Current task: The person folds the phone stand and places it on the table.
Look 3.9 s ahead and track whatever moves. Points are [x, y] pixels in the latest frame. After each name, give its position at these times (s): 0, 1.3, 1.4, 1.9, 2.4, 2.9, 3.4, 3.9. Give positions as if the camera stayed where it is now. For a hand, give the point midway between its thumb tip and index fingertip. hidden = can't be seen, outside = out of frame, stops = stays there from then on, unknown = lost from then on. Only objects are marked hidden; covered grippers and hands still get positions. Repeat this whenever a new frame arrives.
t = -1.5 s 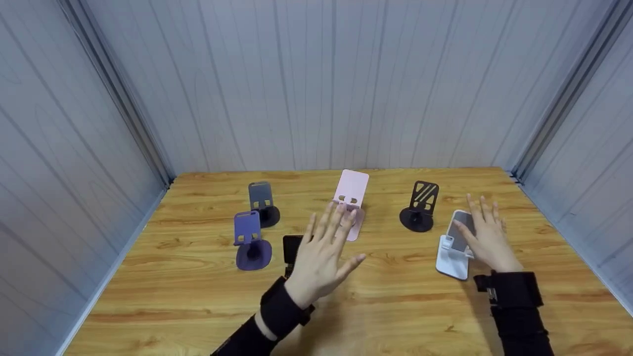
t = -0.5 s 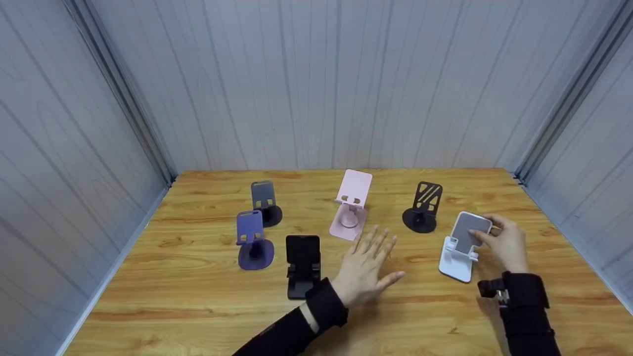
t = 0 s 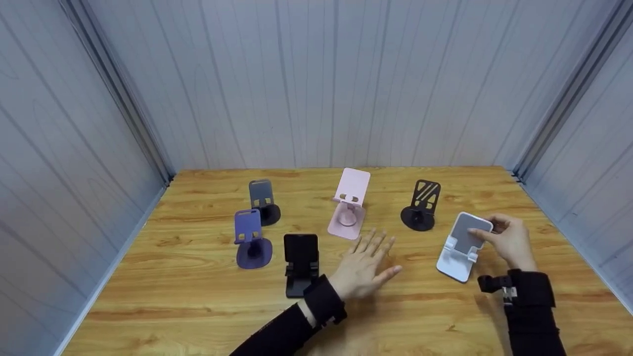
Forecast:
white phone stand with gray pad: [461, 247] [417, 252] [414, 253] [410, 255] [409, 251] stops
left hand: [393, 250] [383, 237] [382, 237] [393, 260] stops
right hand: [472, 224] [425, 229] [422, 230] [415, 228] [411, 228] stops

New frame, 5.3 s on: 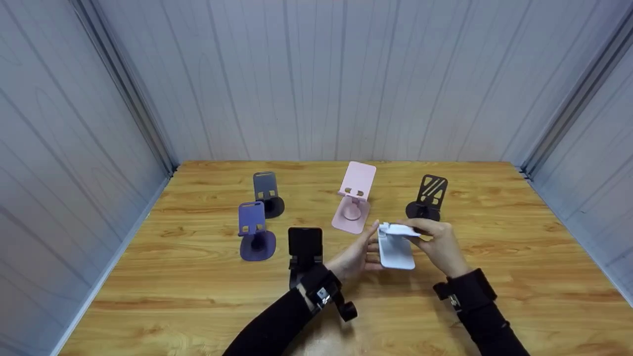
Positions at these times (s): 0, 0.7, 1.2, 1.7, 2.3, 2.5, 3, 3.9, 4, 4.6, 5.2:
white phone stand with gray pad: [397, 243] [391, 237] [391, 237] [392, 236] [391, 236] [392, 235] [392, 234] [393, 233] [393, 233] [399, 231] [424, 226]
right hand: [399, 229] [400, 218] [403, 225] [396, 232] [396, 233] [396, 234] [397, 235] [398, 236] [397, 237] [404, 234] [429, 230]

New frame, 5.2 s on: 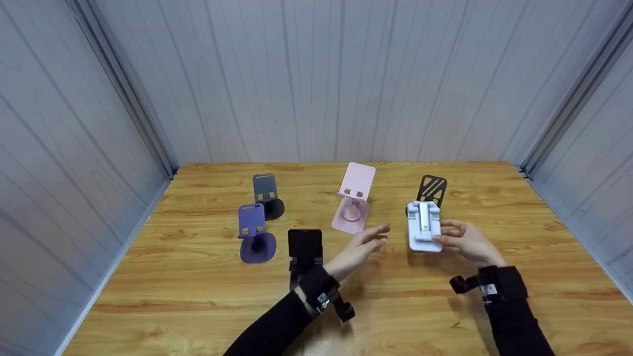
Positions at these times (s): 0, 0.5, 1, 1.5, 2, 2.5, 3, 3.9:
white phone stand with gray pad: [424, 226] [444, 238] [454, 244] [462, 246] stops
left hand: [384, 231] [390, 237] [392, 240] [395, 243] [396, 245] [396, 244] [398, 245] [399, 232]
right hand: [429, 231] [453, 240] [465, 244] [473, 246] [474, 249] [477, 243] [471, 224] [438, 194]

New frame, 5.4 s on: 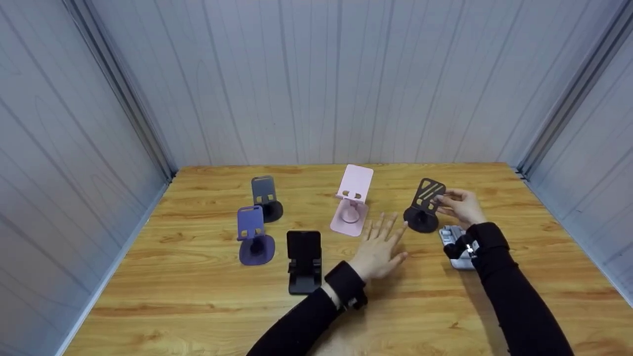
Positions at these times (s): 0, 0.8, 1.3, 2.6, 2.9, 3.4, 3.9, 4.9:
black slotted phone stand with round base: [424, 206] [420, 202] [408, 212] [404, 226] [405, 229] [404, 236] [398, 235] [397, 234]
left hand: [403, 235] [387, 212] [374, 215] [383, 235] [385, 239] [386, 236] [380, 229] [380, 224]
right hand: [433, 194] [433, 190] [421, 200] [417, 205] [418, 207] [417, 215] [411, 221] [407, 226]

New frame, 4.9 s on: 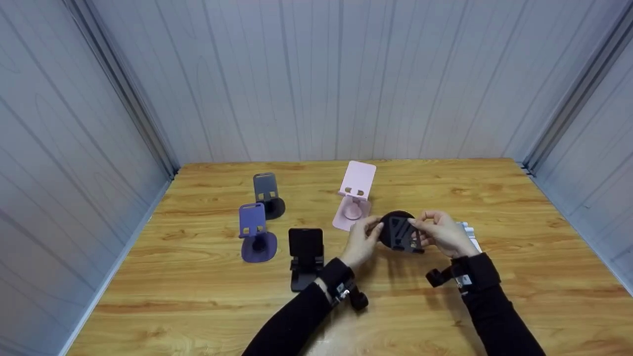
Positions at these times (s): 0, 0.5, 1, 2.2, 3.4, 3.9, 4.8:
black slotted phone stand with round base: [400, 231] [398, 230] [394, 228] [391, 220] [394, 222] stops
left hand: [383, 221] [381, 219] [378, 217] [374, 210] [383, 219] stops

